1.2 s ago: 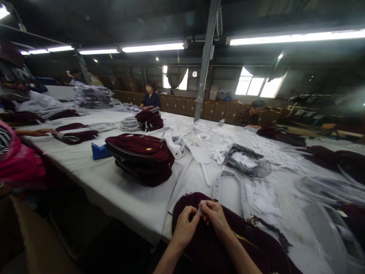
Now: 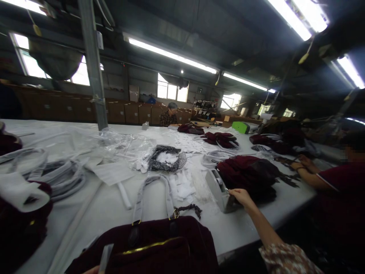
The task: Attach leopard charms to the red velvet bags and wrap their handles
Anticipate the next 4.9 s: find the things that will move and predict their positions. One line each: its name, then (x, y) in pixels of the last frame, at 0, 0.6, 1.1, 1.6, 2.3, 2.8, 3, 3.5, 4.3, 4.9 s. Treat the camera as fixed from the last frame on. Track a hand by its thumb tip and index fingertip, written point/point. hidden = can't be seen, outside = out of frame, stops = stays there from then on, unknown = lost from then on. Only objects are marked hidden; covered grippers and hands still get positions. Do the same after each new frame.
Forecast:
red velvet bag with wrapped handles: hidden hidden (153, 273) outside (147, 270) stops
small white zipper-pull wrapper: hidden hidden (107, 254) (97, 264) (103, 258) (103, 259) (98, 263) (92, 267) (92, 268) (102, 267)
piece of clear tape: (228, 190) (233, 203) (218, 211) outside hidden hidden hidden hidden hidden hidden
right hand: (229, 190)/(229, 195) (235, 201)/(234, 205) (217, 215)/(217, 217) outside (103, 266)/(110, 273) (104, 266)/(105, 273) (105, 268)/outside (108, 258)/(100, 263) (100, 272)/(92, 267) (100, 270)/(98, 272)

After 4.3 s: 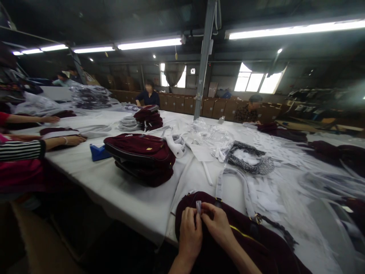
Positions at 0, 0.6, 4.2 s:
red velvet bag with wrapped handles: (234, 242) (236, 242) (230, 196)
left hand: (197, 215)/(200, 217) (199, 214)/(197, 205) (231, 165)/(231, 166)
right hand: (203, 214)/(199, 207) (205, 212)/(204, 213) (264, 196)/(264, 189)

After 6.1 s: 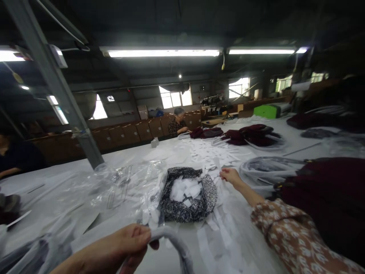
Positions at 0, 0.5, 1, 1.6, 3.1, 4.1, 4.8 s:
red velvet bag with wrapped handles: (165, 247) outside outside outside outside outside hidden
white paper strip: (220, 172) (223, 176) (174, 234) (164, 250) outside (149, 237) (154, 230)
left hand: (153, 233)/(156, 245) (162, 239)/(158, 250) (166, 250)/(166, 251) (156, 258)/(146, 256) (164, 243)/(154, 246) (156, 252)/(149, 253) (159, 256)/(153, 257)
right hand: (221, 173)/(220, 174) (219, 180)/(220, 179) (173, 232)/(176, 231) (175, 243)/(176, 241) outside outside/(159, 264) (150, 230)/(158, 226)

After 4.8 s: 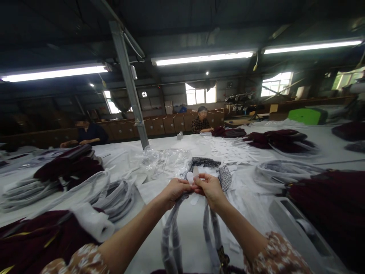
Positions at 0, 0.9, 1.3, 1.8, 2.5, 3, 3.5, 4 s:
red velvet bag with wrapped handles: (194, 265) (191, 235) (209, 237) (190, 222) outside outside outside outside
white paper strip: (193, 178) (186, 177) (184, 179) (183, 178) (187, 171) (184, 173) (193, 188) (193, 188)
left hand: (196, 188)/(192, 190) (189, 175)/(188, 177) (188, 177)/(187, 176) (189, 176)/(185, 174) (190, 165)/(187, 167) (185, 164)/(183, 166) (195, 218)/(193, 219) outside
right hand: (192, 177)/(194, 179) (188, 178)/(190, 184) (188, 176)/(190, 181) (188, 177)/(188, 181) (193, 176)/(190, 177) (186, 187)/(182, 185) (222, 243)/(231, 257) (226, 248)/(230, 261)

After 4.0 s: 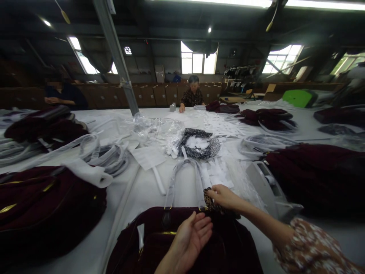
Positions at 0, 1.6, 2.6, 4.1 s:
leopard charm: (210, 199) hidden (227, 249) (212, 220)
thin plastic loop fastener: hidden (266, 212) (253, 262) (213, 220)
right hand: (210, 193)/(211, 200) (272, 220)/(269, 224) outside/(251, 271) (220, 222)/(216, 225)

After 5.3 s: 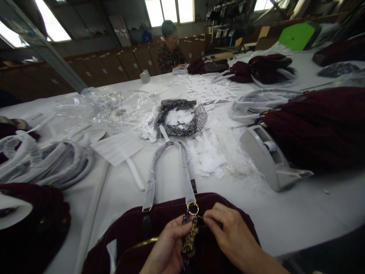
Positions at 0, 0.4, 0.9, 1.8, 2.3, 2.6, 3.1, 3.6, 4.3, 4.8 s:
leopard charm: (190, 239) (191, 237) (194, 241) (195, 240) (189, 239) (198, 241) (199, 232) (198, 236) (195, 236) (192, 233)
thin plastic loop fastener: (200, 218) (200, 216) (200, 217) (197, 217) (195, 215) (195, 215) hidden hidden (190, 212) (188, 213)
left hand: (197, 221)/(197, 218) (196, 220)/(197, 218) (198, 222)/(196, 218) (197, 221)/(195, 218) (194, 219)/(194, 216) (199, 220)/(196, 220) (196, 209)/(195, 217) (192, 211)/(189, 218) (184, 209)/(184, 212) (185, 209)/(186, 218)
right hand: (207, 217)/(204, 227) (206, 216)/(204, 227) (206, 215)/(206, 229) (202, 216)/(199, 227) (202, 217)/(198, 228) (201, 214)/(197, 219) (202, 208)/(197, 205) (197, 218)/(192, 218) (198, 215)/(197, 224) (197, 214)/(196, 223)

